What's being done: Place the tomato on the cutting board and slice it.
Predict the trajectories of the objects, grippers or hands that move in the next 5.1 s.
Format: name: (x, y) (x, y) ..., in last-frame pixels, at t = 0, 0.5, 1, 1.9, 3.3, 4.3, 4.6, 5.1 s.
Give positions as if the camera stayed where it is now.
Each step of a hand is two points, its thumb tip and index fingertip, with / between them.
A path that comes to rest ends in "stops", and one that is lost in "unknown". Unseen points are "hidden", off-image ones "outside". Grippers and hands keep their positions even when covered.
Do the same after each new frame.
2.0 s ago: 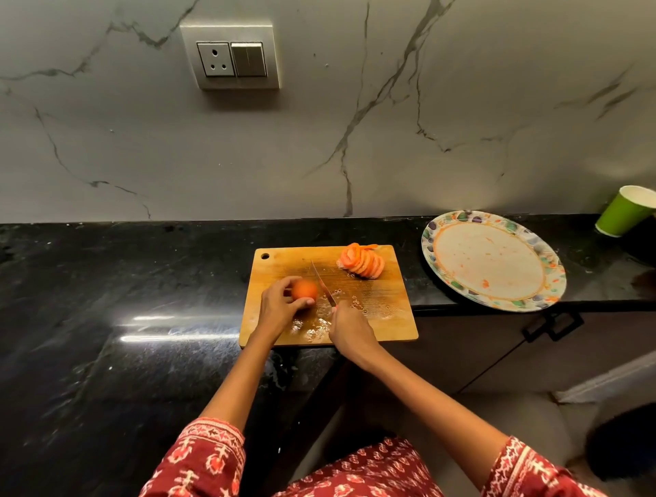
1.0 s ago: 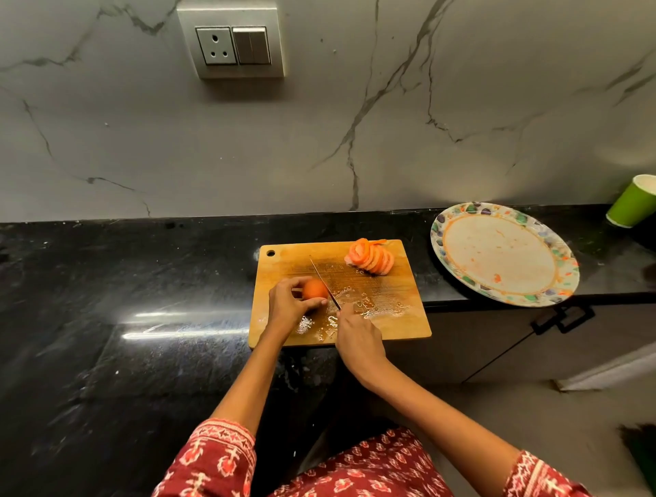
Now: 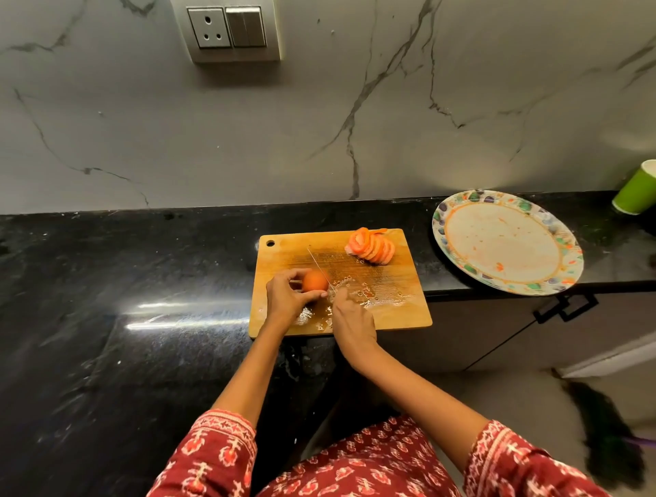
small kitchen knife: (321, 273) (320, 272) (329, 287) (325, 277) (321, 273) (339, 263) (339, 266) (345, 259)
right hand: (346, 298)/(343, 291) (344, 295)/(340, 287) (355, 308)/(352, 290) (344, 299)/(342, 295) (344, 301)/(345, 283) (346, 281)/(353, 265) (344, 278)/(345, 278) (354, 277)/(355, 268)

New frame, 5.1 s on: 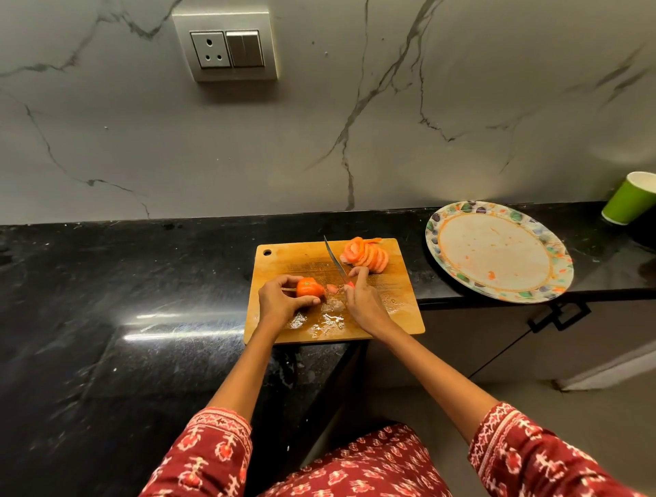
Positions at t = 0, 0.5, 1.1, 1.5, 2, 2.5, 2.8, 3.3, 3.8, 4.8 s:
small kitchen knife: (339, 266) (327, 279) (333, 283) (325, 292) (320, 287) (340, 270) (322, 285) stops
right hand: (348, 285)/(349, 276) (337, 295)/(339, 298) (347, 304)/(347, 298) (338, 314)/(339, 307) (332, 306)/(333, 301) (345, 287)/(347, 292) (332, 302)/(336, 289) (333, 303)/(334, 288) (338, 297)/(338, 291) (333, 303)/(336, 291)

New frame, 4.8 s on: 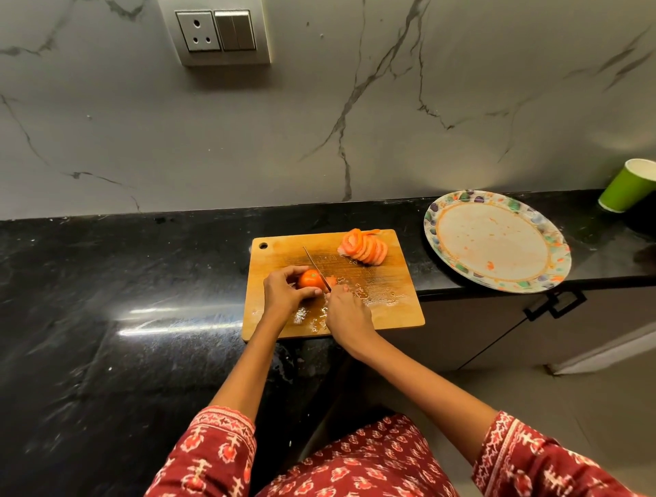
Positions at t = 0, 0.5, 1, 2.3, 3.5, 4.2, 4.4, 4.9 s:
small kitchen knife: (322, 277) (323, 277) (321, 277) (324, 294) (323, 279) (318, 274) (319, 279) (318, 284)
right hand: (333, 297)/(335, 284) (338, 299)/(340, 282) (335, 298)/(337, 284) (344, 314)/(340, 303) (338, 299)/(339, 296) (325, 288)/(328, 292) (328, 294)/(332, 297) (326, 295)/(331, 299)

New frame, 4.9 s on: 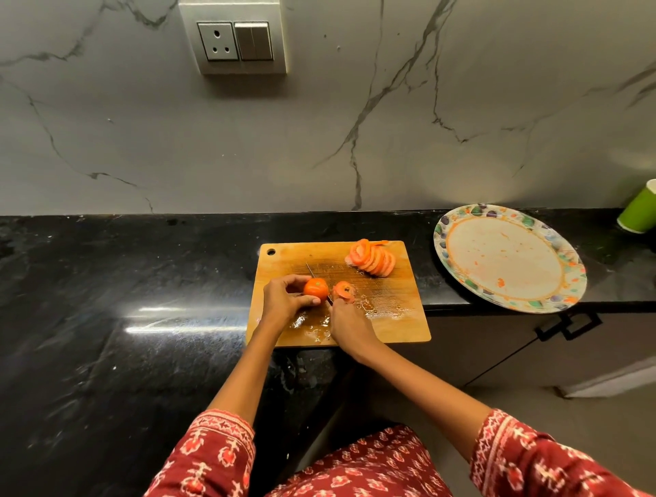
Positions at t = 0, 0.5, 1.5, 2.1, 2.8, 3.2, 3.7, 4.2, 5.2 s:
small kitchen knife: (324, 293) (333, 309) (330, 290) (325, 284) (326, 296) (327, 307) (327, 297) (339, 288) (326, 285)
right hand: (332, 304)/(336, 309) (351, 331)/(349, 327) (345, 312)/(345, 309) (331, 301)/(333, 300) (333, 312)/(336, 321) (338, 323)/(339, 319) (336, 317)/(334, 311) (349, 307)/(352, 310) (334, 308)/(337, 309)

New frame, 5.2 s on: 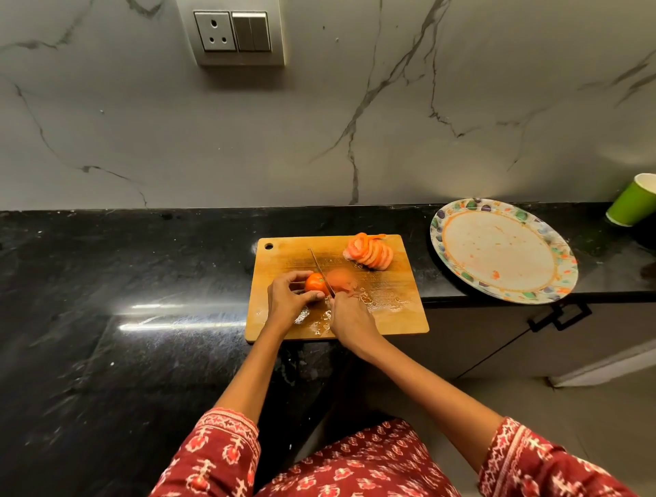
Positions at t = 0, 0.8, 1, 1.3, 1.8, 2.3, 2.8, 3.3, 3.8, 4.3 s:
small kitchen knife: (325, 279) (320, 278) (317, 276) (324, 292) (332, 306) (324, 281) (321, 278) (320, 279) (309, 269) (313, 272)
left hand: (323, 295)/(312, 274) (321, 296)/(310, 276) (321, 295)/(310, 275) (321, 291)/(310, 274) (311, 285)/(304, 264) (320, 291)/(310, 269) (318, 290)/(308, 270) (315, 289)/(304, 273) (314, 290)/(303, 273) (320, 291)/(308, 274)
right hand: (333, 301)/(336, 302) (327, 298)/(332, 301) (327, 297)/(332, 300) (329, 308)/(332, 312) (353, 321)/(349, 318) (334, 298)/(338, 300) (332, 295)/(335, 296) (328, 299)/(333, 303) (319, 289)/(324, 298) (330, 300)/(329, 302)

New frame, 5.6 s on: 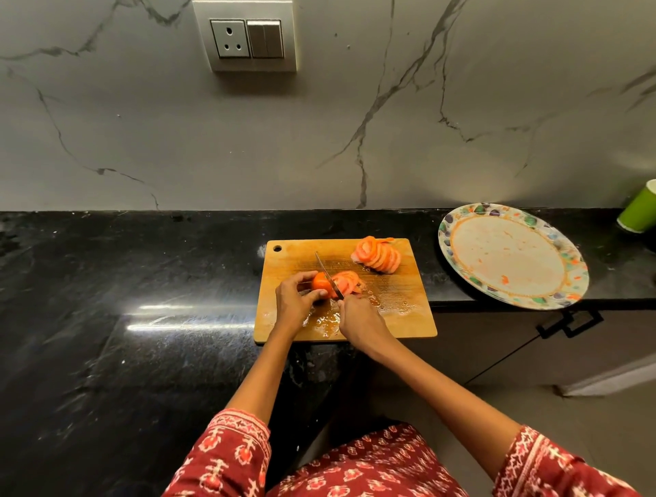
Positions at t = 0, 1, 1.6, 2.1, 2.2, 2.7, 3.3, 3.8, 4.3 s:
round red tomato: (321, 283) (322, 279) (319, 282) (317, 286) (316, 287) (310, 295) (317, 286) (312, 284) (312, 286)
small kitchen knife: (331, 281) (333, 295) (333, 278) (337, 279) (340, 277) (345, 280) (334, 284) (324, 288) (320, 285)
left hand: (324, 292)/(316, 272) (323, 289)/(315, 274) (320, 290)/(315, 271) (334, 300)/(316, 266) (333, 303)/(316, 266) (319, 309)/(309, 276) (325, 303)/(315, 274) (321, 300)/(312, 273) (321, 298)/(312, 274)
right hand: (339, 299)/(344, 306) (335, 305)/(339, 307) (340, 294)/(342, 307) (343, 295)/(345, 304) (347, 294)/(349, 304) (352, 297)/(353, 310) (342, 303)/(345, 314) (335, 308)/(337, 307) (333, 303)/(331, 302)

